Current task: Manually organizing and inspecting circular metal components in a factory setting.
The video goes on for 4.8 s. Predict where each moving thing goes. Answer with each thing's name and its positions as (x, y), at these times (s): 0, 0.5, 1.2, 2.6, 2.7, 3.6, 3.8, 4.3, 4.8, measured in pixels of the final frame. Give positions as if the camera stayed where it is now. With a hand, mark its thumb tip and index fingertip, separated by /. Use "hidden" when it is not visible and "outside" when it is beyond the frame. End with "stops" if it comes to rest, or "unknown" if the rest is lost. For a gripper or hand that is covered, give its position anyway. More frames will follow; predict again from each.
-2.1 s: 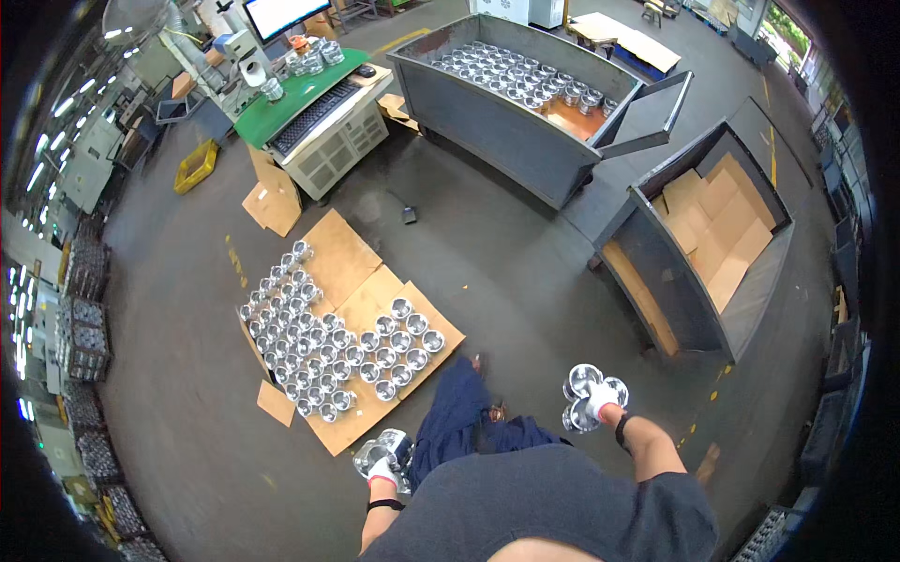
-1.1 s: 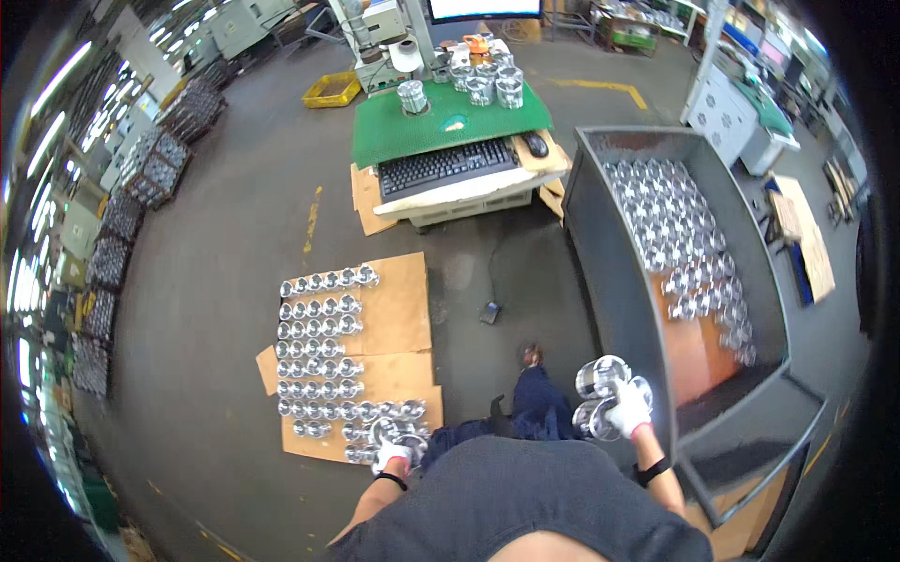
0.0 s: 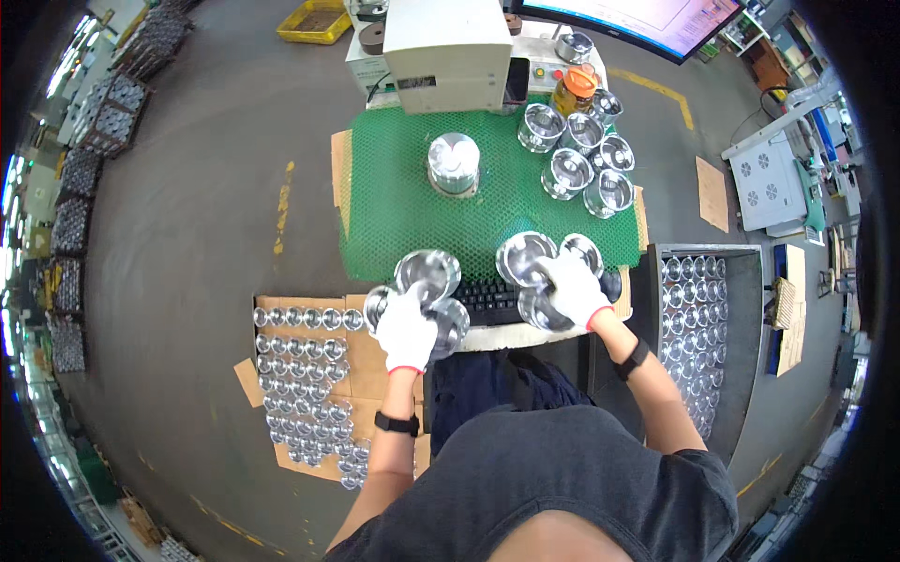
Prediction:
shiny metal piston: (453, 162) (453, 162) (453, 162) (453, 162) (453, 162) (323, 302) (323, 366) (323, 359) (378, 339)
shiny metal piston: (443, 326) (445, 302) (412, 314) (490, 297) (505, 302) (459, 161) stops
shiny metal piston: (382, 309) (398, 265) (363, 332) (404, 238) stops
shiny metal piston: (426, 277) (452, 226) stops
shiny metal piston: (526, 259) (508, 210) stops
shiny metal piston: (579, 257) (556, 212) stops
shiny metal piston: (546, 305) (550, 255) (593, 226) stops
left hand: (425, 315)/(422, 288) (428, 297)/(428, 250) (397, 313)/(361, 294) (456, 311)/(462, 275) (453, 281)/(453, 245) (317, 298)/(300, 282) (307, 356)/(311, 351) (308, 352)/(310, 343) (377, 345)/(358, 304)
right hand: (550, 283)/(537, 266) (559, 266)/(547, 234) (609, 233)/(605, 234) (503, 272)/(476, 281) (518, 275)/(491, 281) (442, 175)/(459, 138) (442, 172)/(454, 137) (433, 165)/(444, 140) (451, 332)/(453, 324)

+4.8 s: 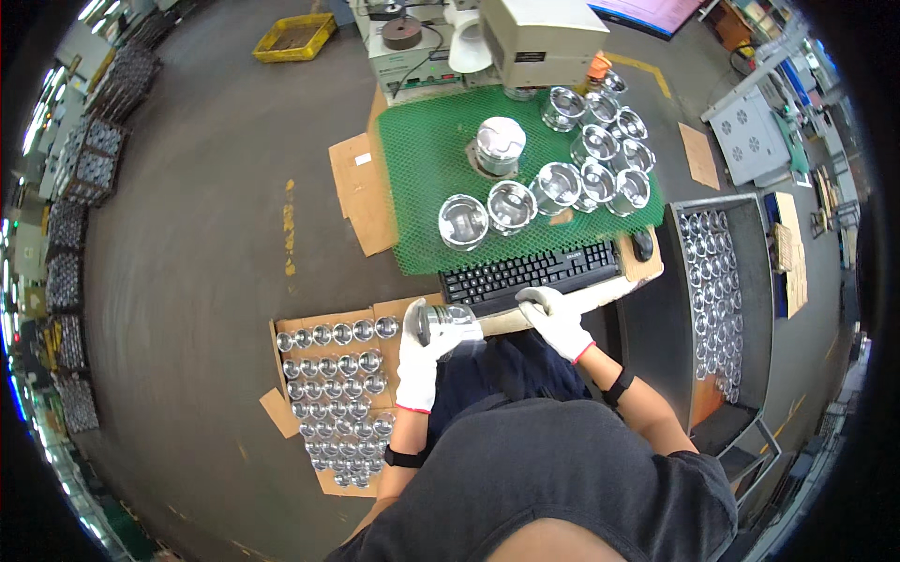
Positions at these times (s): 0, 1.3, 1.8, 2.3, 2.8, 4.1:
shiny metal piston: (453, 329) (397, 185) (421, 119) stops
shiny metal piston: (498, 145) (498, 145) (498, 145) (498, 145) (498, 145) (455, 156)
shiny metal piston: (463, 222) (463, 222) (463, 222) (462, 223) (388, 378) (537, 156)
left hand: (456, 334)/(421, 300) (381, 378)/(378, 376) (392, 343)/(382, 344) (406, 308)/(389, 295) (344, 367)/(366, 344) (458, 154)/(431, 142)
right hand: (523, 307)/(522, 300) (393, 206)/(407, 198) (422, 153)/(424, 137) (483, 237)/(483, 232) (408, 378)/(386, 362) (536, 151)/(540, 136)

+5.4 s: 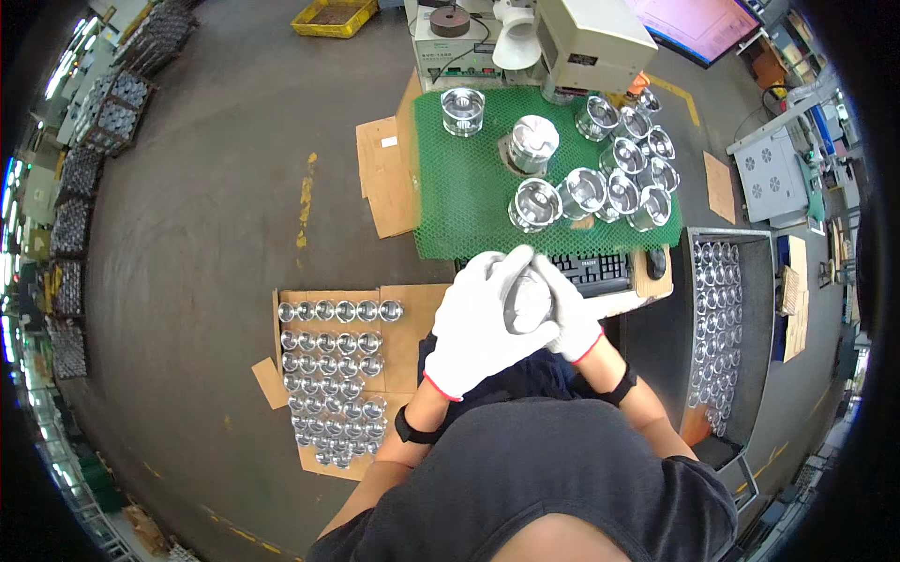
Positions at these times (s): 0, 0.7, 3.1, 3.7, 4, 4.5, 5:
shiny metal piston: (520, 298) (479, 317) (455, 146) stops
shiny metal piston: (532, 143) (532, 143) (532, 143) (523, 136) (441, 201) (378, 411) (440, 299)
shiny metal piston: (534, 205) (534, 205) (526, 248) (613, 193) (534, 146) (521, 146) (528, 142)
left hand: (538, 320)/(507, 250) (428, 297)/(425, 282) (537, 289)/(522, 252) (540, 146)/(517, 118) (439, 197)/(414, 177) (352, 400)/(368, 391) (412, 286)/(433, 278)
right hand: (542, 259)/(508, 268) (486, 278)/(471, 289) (561, 231)/(523, 226) (626, 170)/(613, 165) (525, 156)/(536, 128) (506, 140)/(515, 123) (504, 272)/(501, 254)

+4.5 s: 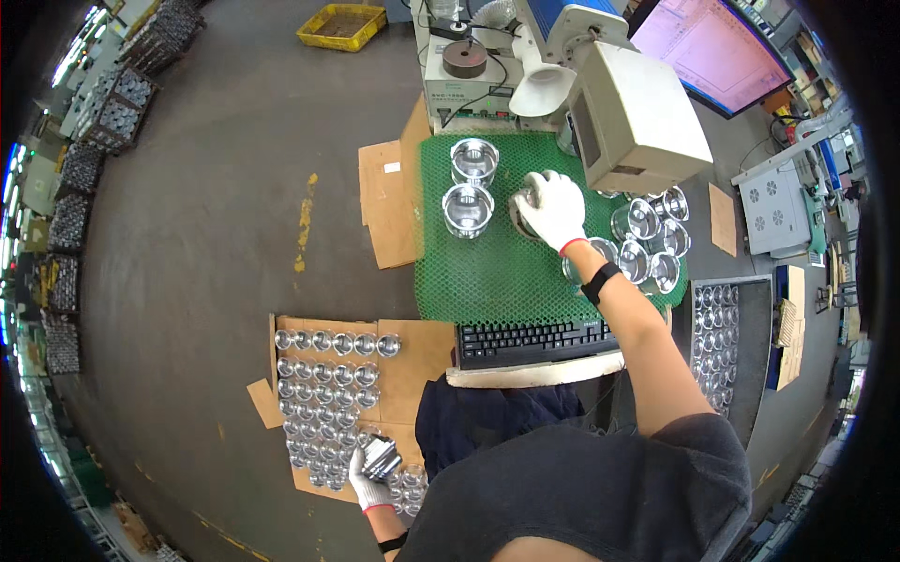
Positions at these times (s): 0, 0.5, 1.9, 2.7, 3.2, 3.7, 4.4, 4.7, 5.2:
shiny metal piston: (378, 458) (443, 365) (463, 256) stops
shiny metal piston: (534, 205) (543, 205) (543, 205) (543, 205) (543, 205) (543, 205) (455, 250) (384, 399) (410, 387)
shiny metal piston: (595, 259) (595, 259) (595, 259) (478, 383) (431, 355) (595, 357) (542, 199) (533, 202) (543, 205)
left hand: (352, 446)/(368, 437) (415, 352)/(436, 342) (466, 322)/(471, 319) (388, 375)/(402, 370) (386, 354)/(403, 324) (564, 295)/(551, 271) (454, 251)/(422, 215) (360, 388)/(368, 380) (387, 373)/(403, 365)
right hand: (519, 199)/(530, 179) (508, 343)/(506, 321) (573, 327)/(576, 314) (482, 389)/(482, 375) (498, 341)/(482, 326) (606, 333)/(585, 339) (532, 215)/(543, 185) (523, 214)/(529, 173) (520, 242)/(533, 216)

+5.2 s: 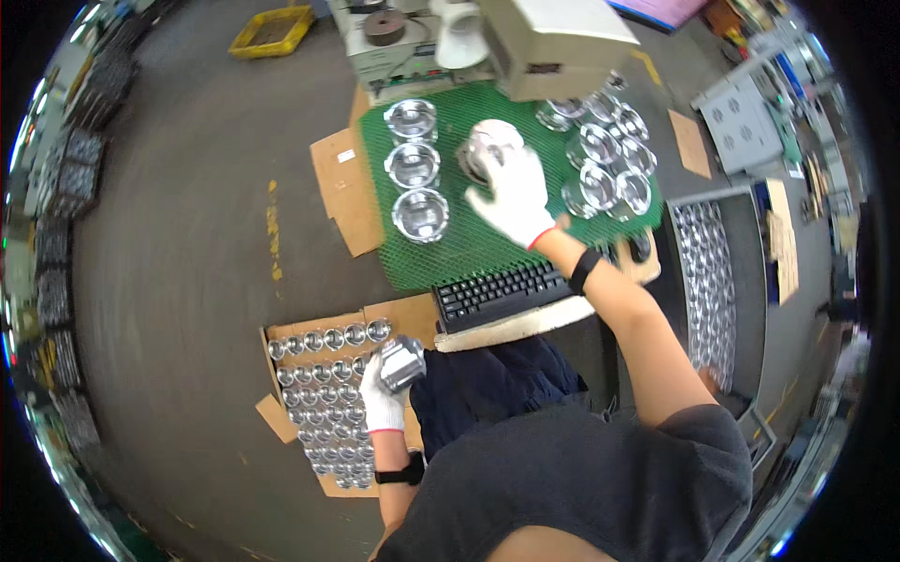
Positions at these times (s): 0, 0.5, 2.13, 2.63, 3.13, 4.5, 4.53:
shiny metal piston: (401, 362) (478, 340) (480, 225) stops
shiny metal piston: (492, 148) (492, 148) (492, 148) (492, 148) (492, 148) (372, 394) (375, 402)
shiny metal piston: (589, 191) (589, 191) (570, 266) (405, 369) (534, 275) (481, 153) (483, 149)
left hand: (374, 354)/(390, 342) (445, 321)/(475, 316) (386, 355)/(392, 347) (348, 364)/(374, 336) (542, 326)/(522, 291) (358, 381)/(346, 373) (358, 392)/(347, 385)
right hand: (478, 191)/(486, 163) (503, 338)/(489, 335) (564, 274)/(570, 271) (432, 368)/(413, 342) (555, 235)/(508, 255) (479, 162)/(474, 124) (478, 161)/(470, 124)

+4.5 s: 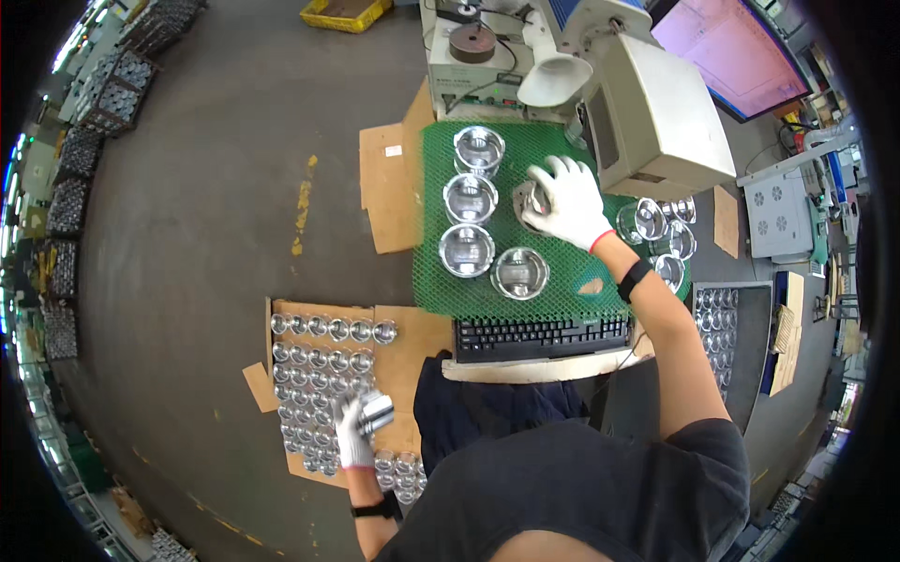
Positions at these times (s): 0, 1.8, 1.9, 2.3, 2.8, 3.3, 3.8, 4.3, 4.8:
shiny metal piston: (478, 150) (478, 150) (478, 150) (478, 150) (478, 150) (478, 150) (482, 154) (410, 284) (664, 445)
shiny metal piston: (470, 198) (470, 198) (470, 198) (470, 198) (470, 198) (470, 198) (470, 206) (435, 308) (637, 468)
shiny metal piston: (467, 250) (467, 250) (467, 250) (467, 250) (467, 250) (471, 258) (587, 381) (612, 514) (624, 536)
shiny metal piston: (520, 274) (520, 274) (520, 274) (520, 274) (520, 274) (521, 277) (629, 397) (607, 541) (617, 558)
shiny metal piston: (370, 413) (463, 387) (481, 378) (476, 323) (472, 305) (470, 313) (578, 427) (576, 532) (594, 550)
left hand: (356, 401)/(346, 389) (420, 365)/(445, 347) (442, 364)/(453, 354) (458, 335)/(483, 332) (450, 305)/(479, 307) (431, 271)/(414, 269) (476, 183)/(486, 165) (440, 281)/(421, 257) (648, 453)/(660, 439)
right hand: (530, 209)/(532, 169) (475, 348)/(455, 359) (484, 358)/(471, 361) (472, 344)/(479, 334) (482, 315)/(486, 269) (486, 290)/(479, 268) (589, 404)/(589, 399) (595, 527)/(597, 522) (606, 549)/(611, 542)

